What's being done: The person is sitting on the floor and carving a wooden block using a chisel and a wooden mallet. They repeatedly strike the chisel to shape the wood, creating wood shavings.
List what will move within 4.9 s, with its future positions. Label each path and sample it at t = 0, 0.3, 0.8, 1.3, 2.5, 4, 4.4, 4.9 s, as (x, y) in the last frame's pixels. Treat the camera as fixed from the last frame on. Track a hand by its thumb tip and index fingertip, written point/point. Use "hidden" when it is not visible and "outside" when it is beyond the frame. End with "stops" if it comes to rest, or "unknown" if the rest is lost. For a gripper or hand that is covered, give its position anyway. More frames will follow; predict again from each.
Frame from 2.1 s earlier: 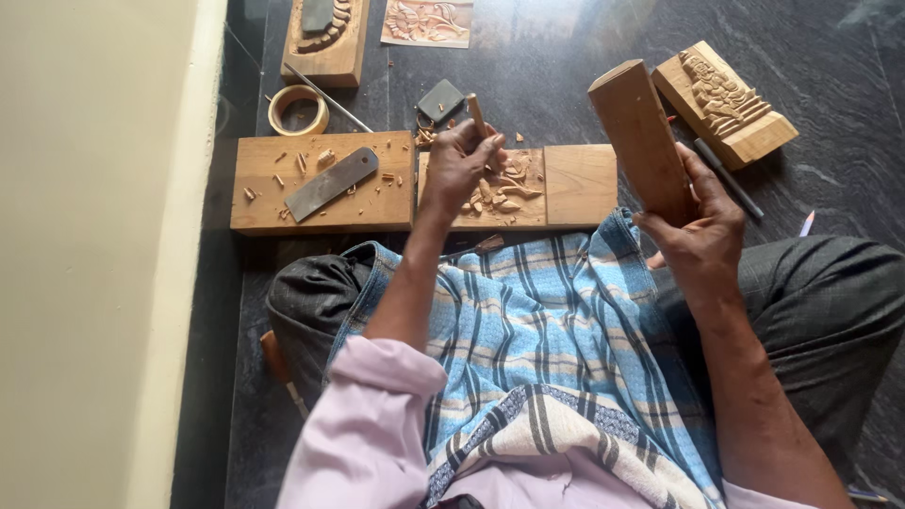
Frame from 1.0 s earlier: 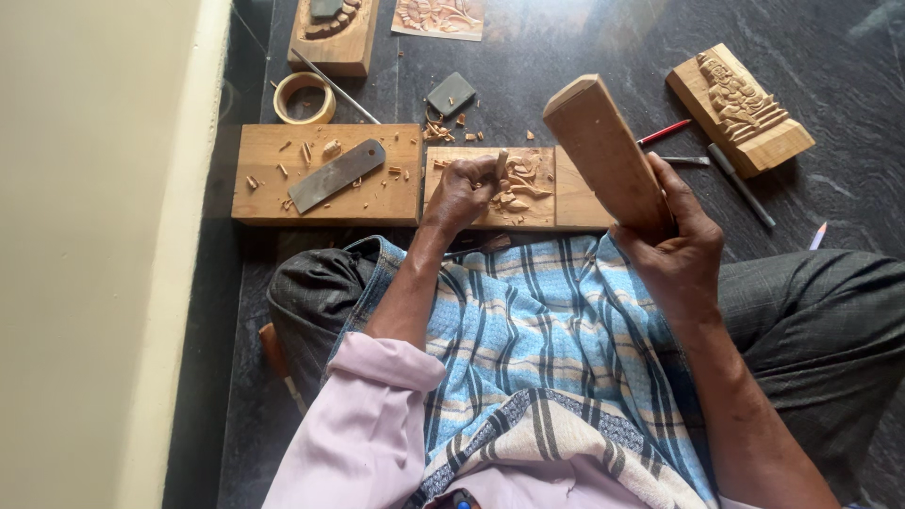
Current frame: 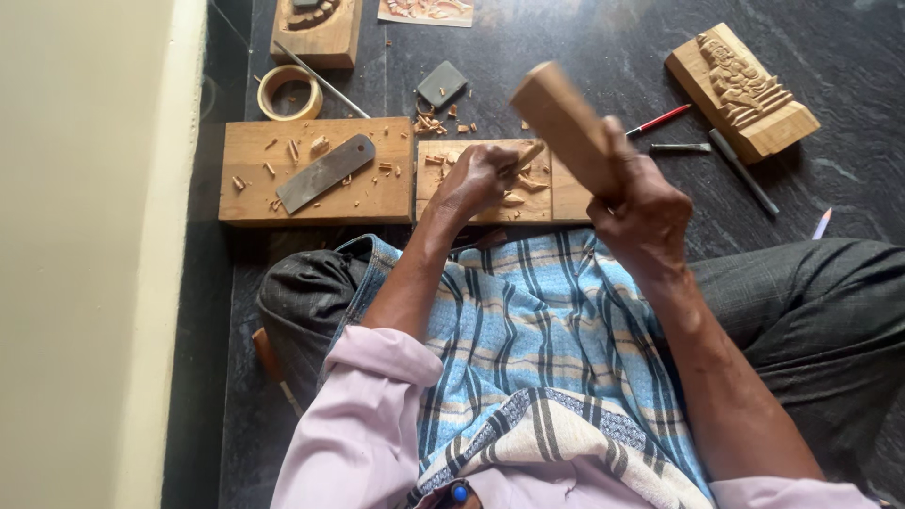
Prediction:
wooden block mallet: (573, 134) (600, 125) (611, 121) (602, 124) (582, 138) (580, 157) (594, 152) (599, 150)
small thin chisel: (520, 163) (512, 146) (511, 156) (509, 159) (521, 161) (527, 169) (525, 168) (512, 149)
left hand: (514, 172)/(520, 175) (503, 156)/(509, 160) (506, 178)/(510, 174) (509, 171)/(513, 172) (518, 176)/(520, 164) (515, 179)/(521, 185) (515, 176)/(518, 185) (509, 168)/(509, 173)
right hand: (608, 180)/(619, 119) (613, 197)/(644, 112) (624, 195)/(660, 113) (617, 196)/(652, 115) (602, 202)/(625, 133) (608, 214)/(627, 148) (594, 221)/(633, 146) (602, 219)/(638, 144)

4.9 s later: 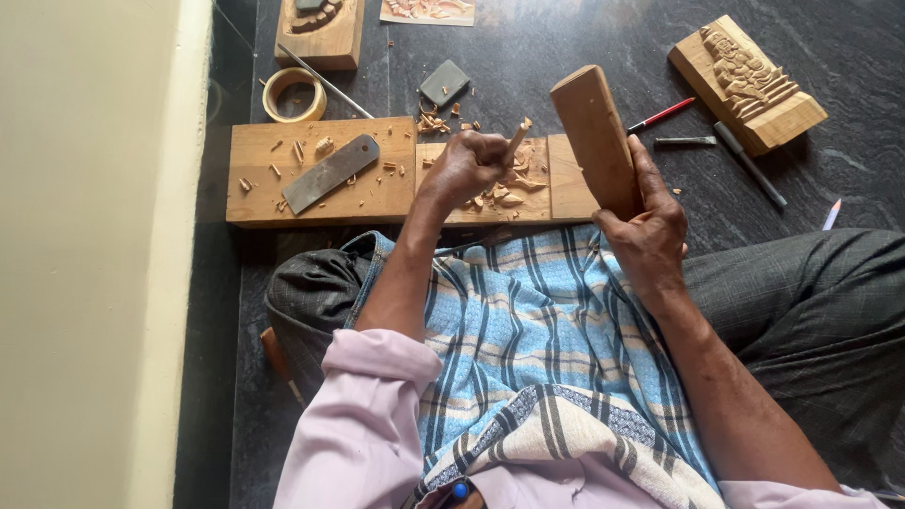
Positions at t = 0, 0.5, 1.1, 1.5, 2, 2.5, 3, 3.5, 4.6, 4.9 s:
wooden block mallet: (598, 144) (584, 147) (544, 127) (590, 126) (581, 139) (570, 57) (541, 99) (587, 106) (572, 122) (572, 152)
small thin chisel: (512, 147) (507, 154) (502, 161) (467, 119) (474, 139) (484, 146) (498, 163) (473, 145) (428, 120) (443, 134)
left hand: (509, 165)/(509, 171) (514, 170)/(511, 172) (503, 177)/(512, 163) (467, 124)/(475, 136) (483, 159)/(487, 153) (491, 163)/(495, 161) (509, 182)/(515, 176) (485, 160)/(489, 156) (437, 129)/(439, 119) (461, 136)/(458, 131)
right hand: (603, 214)/(636, 137) (595, 215)/(624, 137) (584, 181)/(591, 134) (615, 199)/(635, 119) (602, 205)/(623, 127) (583, 131)/(621, 49) (586, 134)/(579, 75) (605, 172)/(628, 89) (605, 155)/(604, 99) (580, 205)/(598, 164)

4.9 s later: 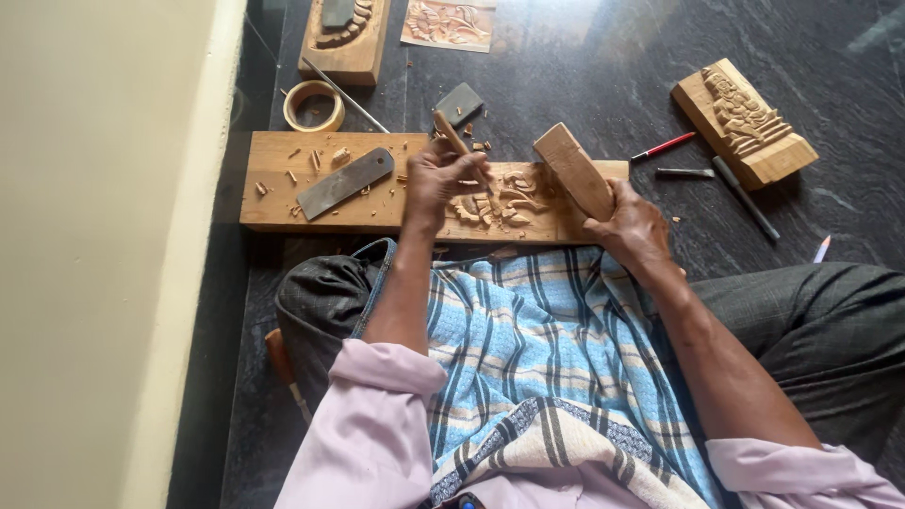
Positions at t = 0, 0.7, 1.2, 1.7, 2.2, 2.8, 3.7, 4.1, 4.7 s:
wooden block mallet: (580, 175) (570, 171) (584, 157) (705, 201) (681, 208) (563, 202) (601, 200) (585, 188) (587, 189)
small thin chisel: (462, 151) (458, 141) (490, 129) (567, 226) (545, 199) (512, 119) (502, 117) stops
flat metal blade with hole: (345, 184) (345, 184) (345, 184) (345, 184) (345, 184) (345, 184) (345, 184) (341, 177) (332, 160)
left hand: (478, 154)/(475, 149) (471, 146)/(471, 141) (501, 139)/(510, 122) (578, 220)/(586, 233) (557, 190)/(572, 208) (523, 114)/(528, 122) (397, 190)/(380, 182) (340, 185)/(337, 147) (333, 155)/(331, 131)
right hand: (585, 225)/(604, 187) (578, 222)/(602, 177) (585, 208)/(601, 181) (670, 244)/(692, 222) (648, 248)/(670, 221) (561, 252)/(592, 202) (598, 254)/(630, 198) (579, 245)/(613, 187) (586, 247)/(618, 185)

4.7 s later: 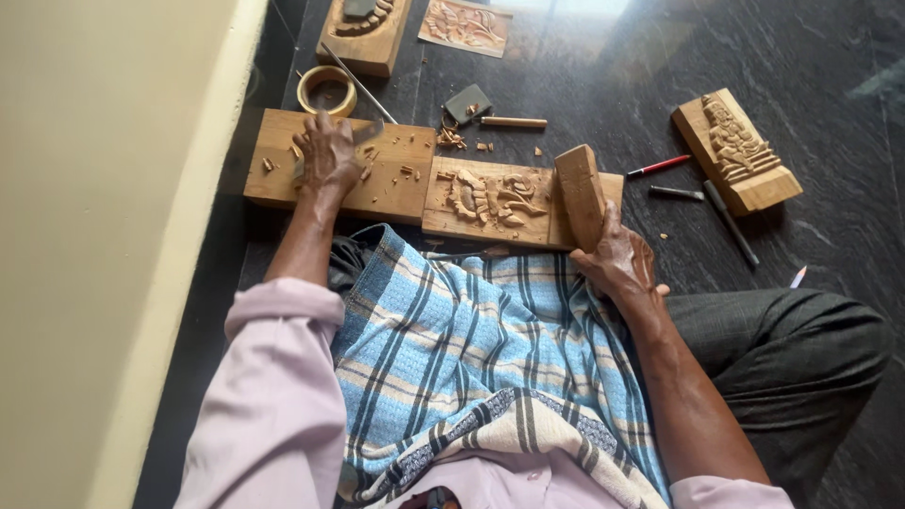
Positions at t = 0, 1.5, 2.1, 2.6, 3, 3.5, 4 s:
wooden block mallet: (583, 199) (743, 243) (734, 194) (673, 242) (804, 230) (766, 220) (786, 240)
flat metal blade with hole: (342, 146) (587, 242) (560, 245) (582, 256) (590, 263) (580, 251) (568, 237)
left hand: (344, 141)/(344, 118) (622, 246)/(620, 229) (590, 251)/(592, 234) (608, 254)/(606, 240) (626, 267)/(621, 249) (607, 254)/(611, 237) (603, 239)/(606, 224)
right hand: (576, 254)/(613, 199) (694, 284)/(728, 258) (693, 222)/(709, 209) (647, 297)/(689, 292) (786, 305)/(864, 268) (747, 302)/(793, 219) (701, 266)/(739, 261)

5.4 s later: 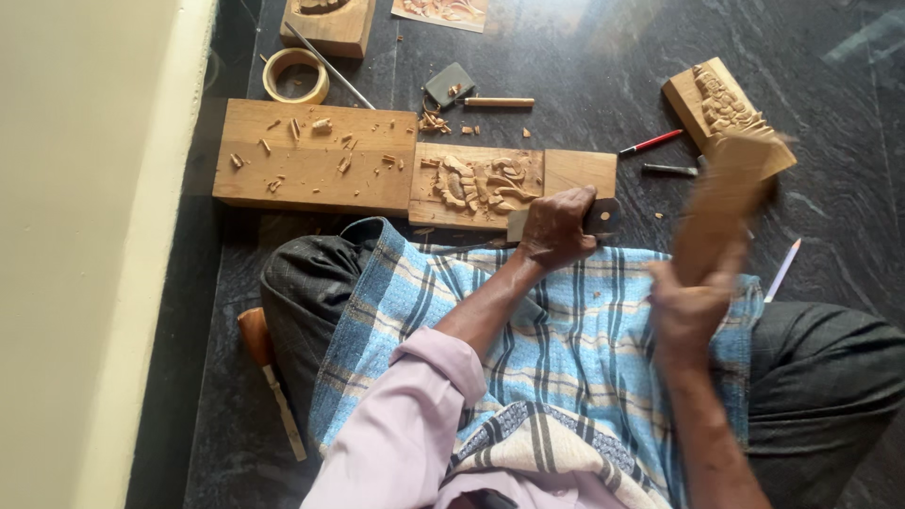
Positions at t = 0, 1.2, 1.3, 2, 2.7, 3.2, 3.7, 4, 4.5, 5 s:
wooden block mallet: (718, 215) (754, 208) (698, 219) (648, 221) (664, 214) (675, 217) (698, 204) (679, 208) (643, 216) (688, 220)
left hand: (596, 213)/(592, 203) (593, 210)/(594, 197) (591, 212)/(592, 200) (594, 214)/(590, 204) (599, 213)/(588, 194) (599, 211)/(588, 196) (601, 213)/(586, 190) (594, 213)/(586, 192) (594, 210)/(584, 200) (600, 235)/(599, 203)
right hand: (657, 263)/(742, 218) (662, 264)/(752, 224) (646, 270)/(728, 227) (619, 278)/(693, 217) (627, 277)/(696, 222) (636, 268)/(717, 224) (638, 262)/(724, 211) (631, 264)/(713, 214) (623, 272)/(692, 214) (631, 262)/(709, 214)

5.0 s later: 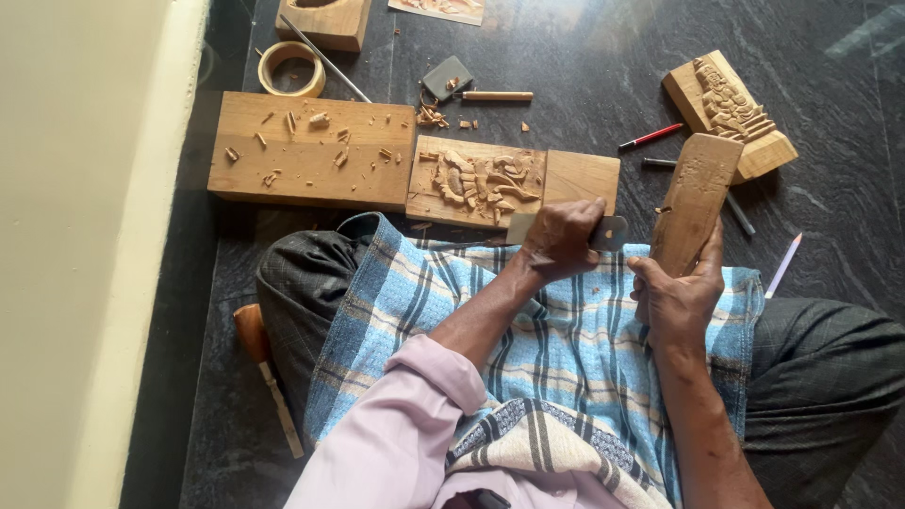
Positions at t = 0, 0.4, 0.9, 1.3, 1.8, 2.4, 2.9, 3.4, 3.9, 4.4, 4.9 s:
wooden block mallet: (690, 216) (755, 206) (766, 210) (737, 199) (720, 204) (765, 199) (634, 212) (736, 200) (716, 204) (765, 199) (671, 210)
flat metal blade with hole: (567, 230) (556, 223) (555, 215) (578, 227) (557, 213) (555, 215) stops
left hand: (601, 231)/(600, 199) (594, 222)/(586, 190) (600, 212)/(584, 183) (617, 221)/(615, 199) (595, 205)/(586, 179) (591, 205)/(587, 180) (596, 212)/(580, 198) (588, 206)/(581, 202) (593, 210)/(580, 188) (576, 200)/(578, 175) (594, 214)/(573, 209)
right hand: (631, 259)/(711, 210) (663, 257)/(746, 223) (665, 257)/(769, 230) (659, 252)/(750, 211) (650, 252)/(737, 203) (662, 252)/(747, 220) (615, 265)/(681, 207) (650, 251)/(736, 210) (645, 257)/(735, 205) (668, 258)/(773, 222) (624, 262)/(684, 215)

